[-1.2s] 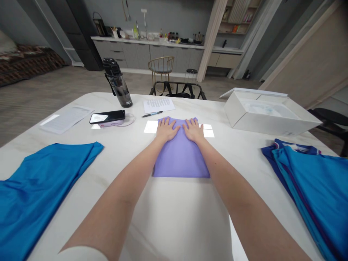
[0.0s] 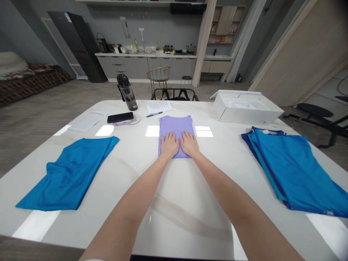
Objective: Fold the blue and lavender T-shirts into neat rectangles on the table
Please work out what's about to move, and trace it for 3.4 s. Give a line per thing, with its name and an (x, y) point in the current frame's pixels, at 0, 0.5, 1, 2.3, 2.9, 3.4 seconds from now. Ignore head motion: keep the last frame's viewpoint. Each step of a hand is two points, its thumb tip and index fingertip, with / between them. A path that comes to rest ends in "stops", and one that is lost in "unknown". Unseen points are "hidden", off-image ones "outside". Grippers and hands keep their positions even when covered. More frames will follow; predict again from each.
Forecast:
lavender T-shirt: (178, 136) (177, 137) (177, 137) (181, 164) stops
left hand: (177, 138)/(176, 133) (176, 150)/(174, 141) (167, 162)/(166, 151) (165, 179)/(166, 180) (165, 139)/(159, 135) (165, 137)/(164, 136)
right hand: (180, 138)/(182, 132) (183, 148)/(186, 139) (189, 158)/(190, 148) (201, 185)/(202, 186) (192, 138)/(197, 137) (191, 138)/(192, 136)

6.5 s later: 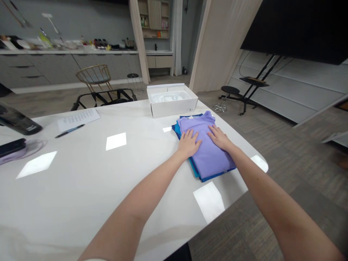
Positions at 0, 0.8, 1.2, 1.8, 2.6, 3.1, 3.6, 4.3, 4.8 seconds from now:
blue T-shirt with white logos: outside outside outside outside (42, 179) (87, 168) (92, 169) (97, 179) (80, 190)
left hand: (201, 140)/(198, 133) (143, 167)/(148, 163) (23, 208)/(35, 199) outside (124, 155)/(129, 154) (96, 161)/(94, 158) unknown
right hand: (208, 132)/(208, 126) (152, 164)/(151, 158) (42, 200)/(47, 201) (4, 217)/(11, 219) (112, 144)/(114, 145) (121, 147)/(120, 143) (117, 171)/(115, 165) (84, 223)/(92, 202) (72, 216)/(89, 207)

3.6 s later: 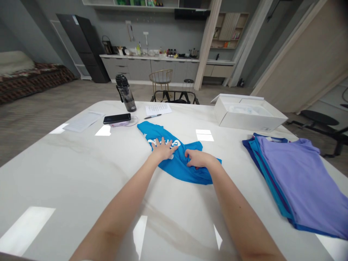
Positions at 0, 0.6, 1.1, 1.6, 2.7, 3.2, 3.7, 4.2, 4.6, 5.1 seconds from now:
blue T-shirt with white logos: (174, 155) (180, 166) (178, 171) (168, 163) (164, 174) (163, 175) (160, 174) (163, 171) (165, 169) (173, 167)
right hand: (188, 165)/(185, 158) (184, 202)/(174, 184) (184, 193)/(182, 189) (189, 154)/(192, 156) (174, 192)/(177, 190) (180, 157)/(182, 159) (164, 143)/(164, 143) (156, 134)/(158, 135) (204, 132)/(205, 133) (215, 141)/(216, 137)

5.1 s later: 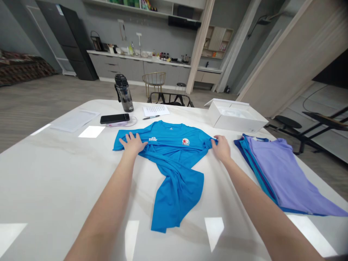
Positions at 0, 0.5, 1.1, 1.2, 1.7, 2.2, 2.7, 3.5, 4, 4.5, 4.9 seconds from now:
blue T-shirt with white logos: (174, 165) (175, 165) (174, 164) (175, 165) (175, 166) (178, 164) (181, 163) (183, 160) (182, 160) (183, 159) (180, 163)
left hand: (147, 140)/(137, 133) (151, 142)/(147, 136) (151, 143)/(147, 136) (151, 143)/(147, 136) (153, 137)/(153, 133) (147, 130)/(141, 126) (166, 129)/(162, 124) (178, 145)/(176, 138) (178, 146)/(176, 138) (176, 146)/(177, 142) (184, 180)/(194, 174)
right hand: (212, 140)/(213, 137) (221, 150)/(221, 150) (215, 141)/(220, 141) (217, 140)/(224, 139) (193, 135)/(198, 132) (195, 131)/(199, 128) unknown

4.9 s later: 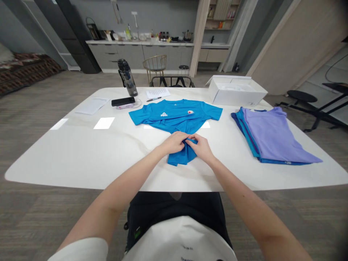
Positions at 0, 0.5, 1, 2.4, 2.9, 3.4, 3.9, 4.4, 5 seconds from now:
blue T-shirt with white logos: (178, 129) (175, 134) (172, 138) (179, 146) (180, 146) (180, 145) (180, 146) (180, 148) (179, 142)
left hand: (182, 142)/(190, 139) (156, 163)/(163, 163) (150, 173)/(156, 168) (161, 174)/(157, 171) (163, 171)/(156, 154) (168, 148)/(165, 138) (171, 140)/(169, 131) (161, 112)/(155, 110) (153, 108)/(147, 107)
right hand: (186, 141)/(188, 140) (185, 157)/(181, 153) (184, 163)/(180, 158) (210, 173)/(214, 170) (207, 169)/(209, 156) (197, 150)/(197, 140) (193, 140)/(196, 132) (192, 113)/(195, 110) (197, 107)/(203, 105)

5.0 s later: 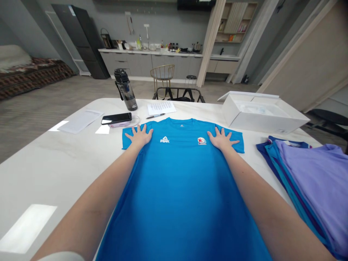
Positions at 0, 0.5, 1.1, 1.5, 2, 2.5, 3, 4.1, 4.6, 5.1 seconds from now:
blue T-shirt with white logos: (183, 183) (184, 176) (184, 176) (184, 176) (184, 176) (183, 176) (191, 175) (190, 177) (179, 177) (175, 178)
left hand: (152, 129)/(145, 125) (175, 124)/(170, 123) (174, 124)/(170, 119) (174, 125)/(169, 120) unknown
right hand: (209, 131)/(216, 128) (191, 125)/(194, 123) (191, 124)/(196, 119) (192, 123)/(197, 118) (208, 129)/(214, 125) (227, 133)/(232, 129) (237, 136)/(239, 134) (195, 124)/(197, 125) (204, 122)/(201, 119) (200, 120)/(200, 120)

